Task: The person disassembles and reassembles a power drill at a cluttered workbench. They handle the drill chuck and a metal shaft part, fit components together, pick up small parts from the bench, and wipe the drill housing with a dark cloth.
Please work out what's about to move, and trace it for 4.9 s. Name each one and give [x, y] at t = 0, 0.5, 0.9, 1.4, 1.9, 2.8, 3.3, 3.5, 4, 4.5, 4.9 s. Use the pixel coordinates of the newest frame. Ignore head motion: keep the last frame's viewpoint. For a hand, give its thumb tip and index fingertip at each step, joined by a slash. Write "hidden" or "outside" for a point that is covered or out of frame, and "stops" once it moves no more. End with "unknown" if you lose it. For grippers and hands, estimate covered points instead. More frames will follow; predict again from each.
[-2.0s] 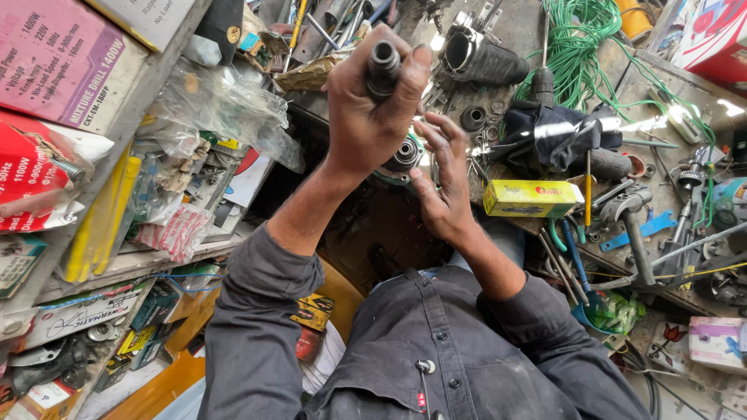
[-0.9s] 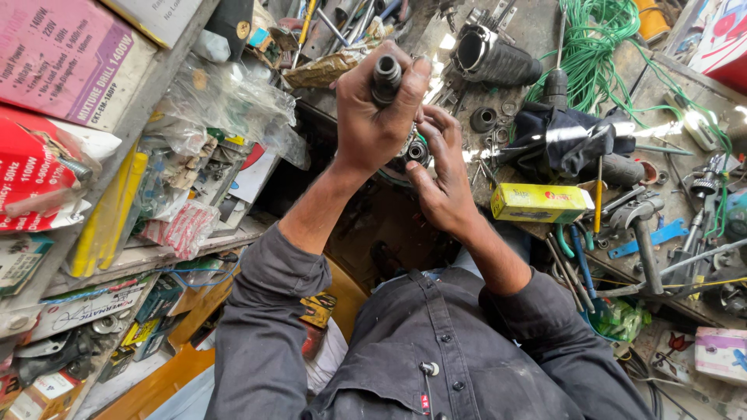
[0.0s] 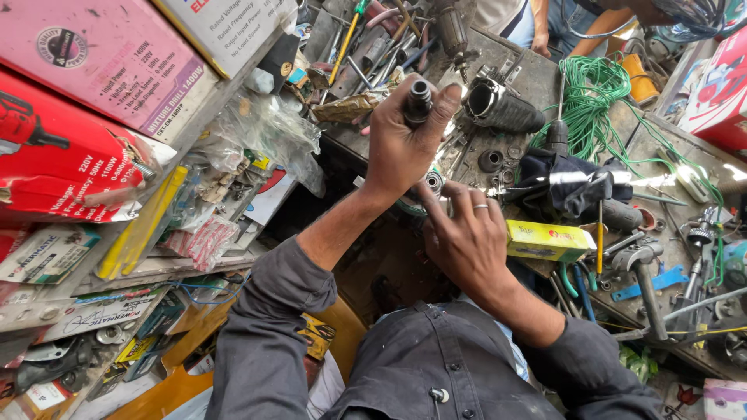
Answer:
long steel chuck spindle with gear: [417, 103] [421, 105] [420, 129] [418, 129] [407, 136] [393, 154] [400, 156] [401, 149] [403, 141] [415, 140] [418, 139]
left hand: [454, 98]/[437, 119] [458, 104]/[437, 122] [462, 125]/[440, 138] [455, 124]/[438, 142] [446, 128]/[431, 150] [435, 143]/[420, 160] [441, 142]/[422, 157] [445, 149]/[419, 159] [445, 139]/[423, 154] [458, 145]/[432, 151] [459, 141]/[433, 151]
right hand: [435, 216]/[420, 180] [434, 217]/[426, 177] [439, 216]/[437, 173] [439, 205]/[441, 160] [424, 204]/[433, 164] [418, 208]/[428, 163] [425, 210]/[431, 168] [426, 209]/[431, 169] [505, 204]/[521, 165] [548, 194]/[576, 172] [562, 193]/[576, 185]

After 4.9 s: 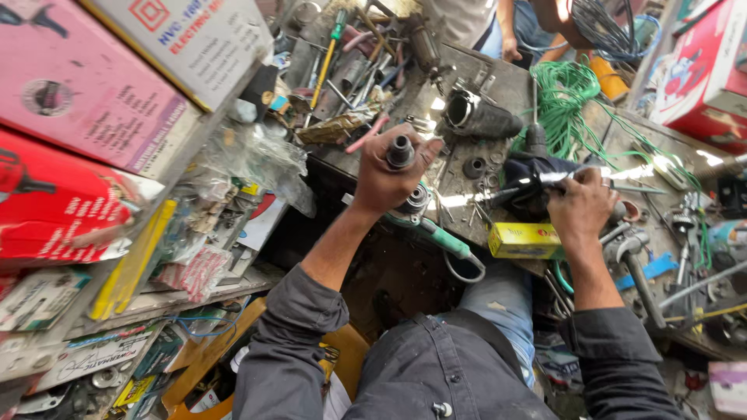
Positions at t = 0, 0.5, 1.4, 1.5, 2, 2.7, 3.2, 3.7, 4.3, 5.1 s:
long steel chuck spindle with gear: [400, 153] [386, 157] [392, 155] [396, 153] [392, 141] [399, 136] [399, 131] [400, 129] [395, 128] [393, 125]
small metal gear shaft: hidden hidden [483, 191] [482, 188] [484, 189] [489, 179] [444, 174] [458, 167] [447, 184] [439, 167]
left hand: [439, 151]/[416, 164] [428, 150]/[407, 163] [434, 150]/[412, 164] [439, 148]/[414, 161] [438, 139]/[408, 157] [441, 133]/[414, 153] [443, 128]/[420, 146] [443, 128]/[420, 146] [439, 125]/[419, 143] [436, 121]/[413, 143]
right hand: [548, 192]/[559, 184] [541, 192]/[565, 172] [471, 195]/[491, 180] [466, 196]/[489, 179] [471, 197]/[488, 172] [484, 194]/[488, 173] [448, 192]/[445, 163] [465, 179]/[456, 156] [467, 186]/[447, 168] [447, 181]/[441, 146]

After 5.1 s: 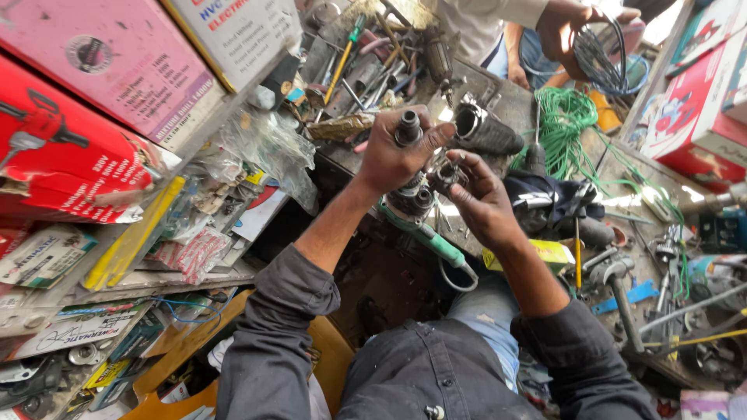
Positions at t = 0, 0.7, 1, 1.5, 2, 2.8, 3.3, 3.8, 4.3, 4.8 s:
long steel chuck spindle with gear: [407, 129] [409, 133] [407, 134] [414, 131] [422, 140] [424, 141] [423, 147] [422, 155] [418, 158] [415, 157]
small metal gear shaft: [445, 175] [432, 188] [429, 192] [431, 190] [431, 193] [431, 199] [432, 199] [434, 203] [431, 197] [428, 197]
left hand: [450, 129]/[425, 148] [451, 132]/[430, 149] [450, 133]/[424, 150] [457, 133]/[432, 149] [464, 141]/[438, 155] [465, 143]/[437, 158] [464, 147]/[436, 161] [462, 155]/[435, 165] [449, 162]/[434, 165] [456, 158]/[427, 167]
right hand: [451, 190]/[448, 155] [443, 201]/[434, 174] [440, 202]/[429, 180] [425, 205]/[434, 179] [425, 205]/[434, 186] [429, 198]/[438, 187] [434, 197]/[437, 187] [429, 202]/[441, 192] [438, 199]/[445, 182] [429, 200]/[439, 183]

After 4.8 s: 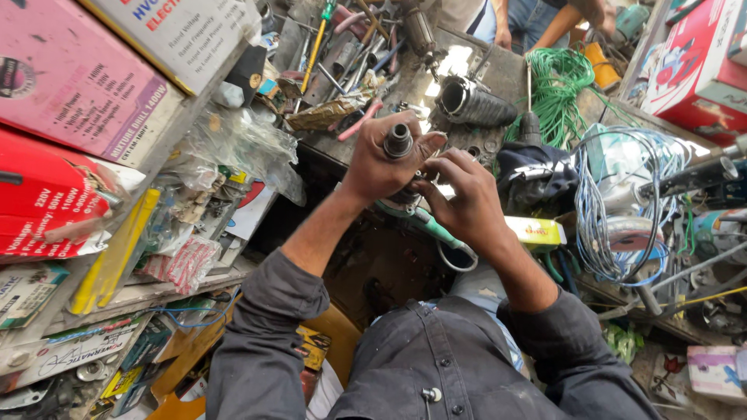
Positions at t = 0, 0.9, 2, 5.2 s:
left hand: [440, 140]/[411, 151] [437, 136]/[404, 148] [414, 155]/[412, 136] unknown
right hand: [417, 185]/[426, 166] [415, 183]/[425, 168] [426, 171]/[428, 158] [440, 181]/[441, 172]

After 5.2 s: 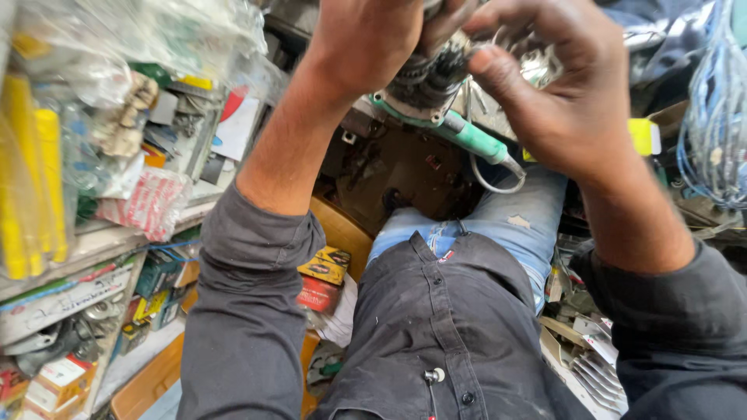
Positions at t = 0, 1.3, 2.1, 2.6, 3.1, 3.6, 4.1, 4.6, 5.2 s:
long steel chuck spindle with gear: hidden outside outside [413, 3] outside outside outside outside outside
right hand: [495, 59]/[498, 41] [613, 46]/[626, 17] [609, 66]/[636, 54] [451, 72]/[460, 30] [440, 71]/[447, 37] [413, 51]/outside [393, 46]/outside [385, 74]/[385, 17] [404, 81]/[430, 20]

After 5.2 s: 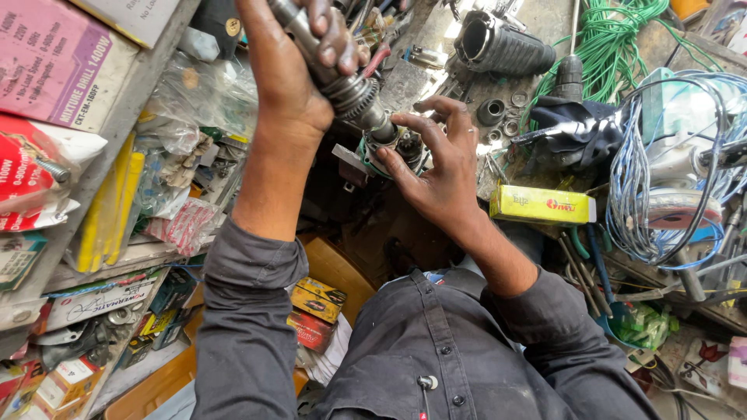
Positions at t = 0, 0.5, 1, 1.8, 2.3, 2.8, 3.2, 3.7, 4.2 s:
long steel chuck spindle with gear: [334, 72] [373, 89] [363, 87] [387, 106] [389, 114] [393, 111] [394, 111] [383, 102] [386, 118]
left hand: outside/[312, 32] [337, 27]/[389, 78] [335, 29]/[387, 73] [377, 75]/[401, 119] [395, 74]/[406, 117] [402, 68]/[410, 110] [399, 71]/[410, 110] [388, 96]/[411, 104] [384, 121]/[390, 76]
right hand: [383, 155]/[400, 119] [383, 152]/[409, 120] [375, 139]/[396, 114] [408, 154]/[421, 132] [408, 157]/[424, 134] [417, 149]/[424, 132] [417, 152]/[423, 132] [415, 150]/[423, 128] [442, 160]/[454, 121]

